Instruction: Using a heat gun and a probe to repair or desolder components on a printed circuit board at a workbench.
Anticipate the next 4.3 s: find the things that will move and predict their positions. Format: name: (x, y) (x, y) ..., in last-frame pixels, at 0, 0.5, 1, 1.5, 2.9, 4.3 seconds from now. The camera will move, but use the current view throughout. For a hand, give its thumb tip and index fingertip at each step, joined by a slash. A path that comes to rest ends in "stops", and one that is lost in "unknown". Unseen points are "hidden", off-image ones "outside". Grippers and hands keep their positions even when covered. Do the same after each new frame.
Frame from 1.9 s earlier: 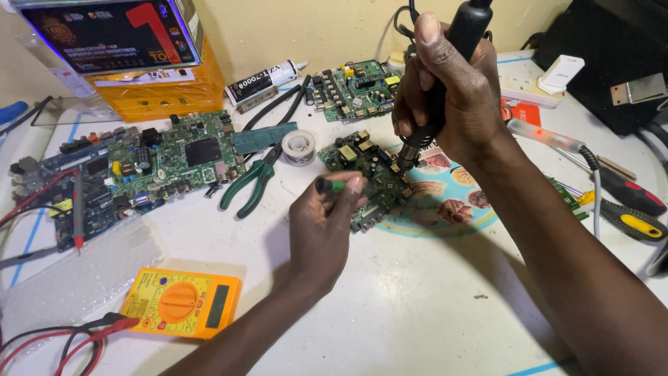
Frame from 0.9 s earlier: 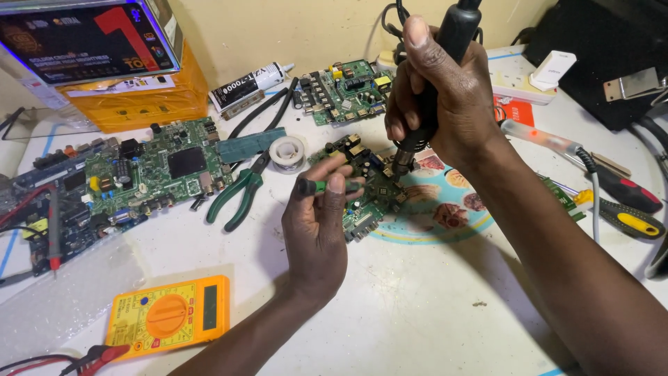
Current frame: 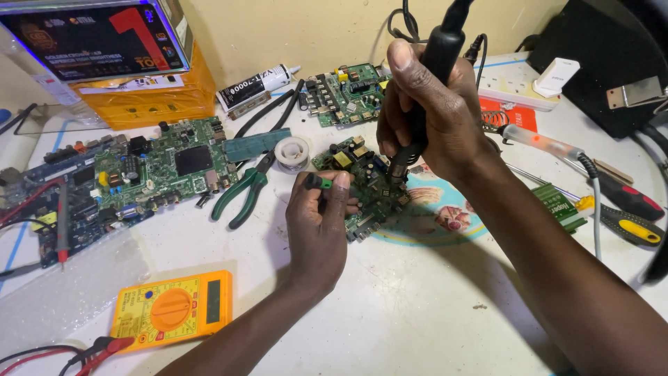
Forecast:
right hand: (393, 53)/(412, 107) (390, 56)/(410, 108) (389, 57)/(410, 109) (387, 59)/(410, 110) (387, 57)/(410, 108) (380, 67)/(409, 110)

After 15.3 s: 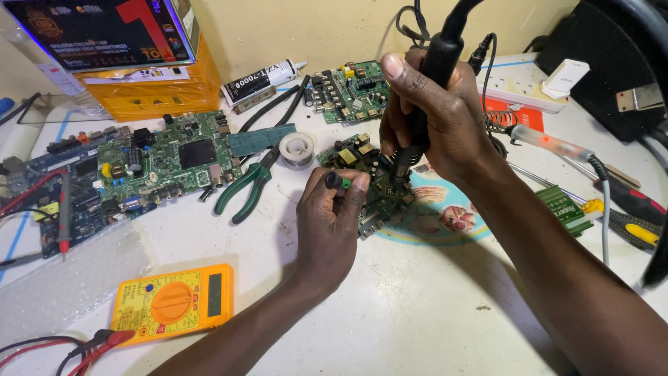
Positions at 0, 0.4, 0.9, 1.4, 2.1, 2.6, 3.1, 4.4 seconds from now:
black heat gun: (427, 104) (429, 103) (442, 92) (444, 88) (453, 84) (455, 82) outside outside
right hand: (383, 67)/(414, 109) (385, 66)/(416, 108) (407, 44)/(433, 95) (409, 40)/(434, 93) (418, 30)/(444, 85) (422, 26)/(448, 82) outside outside

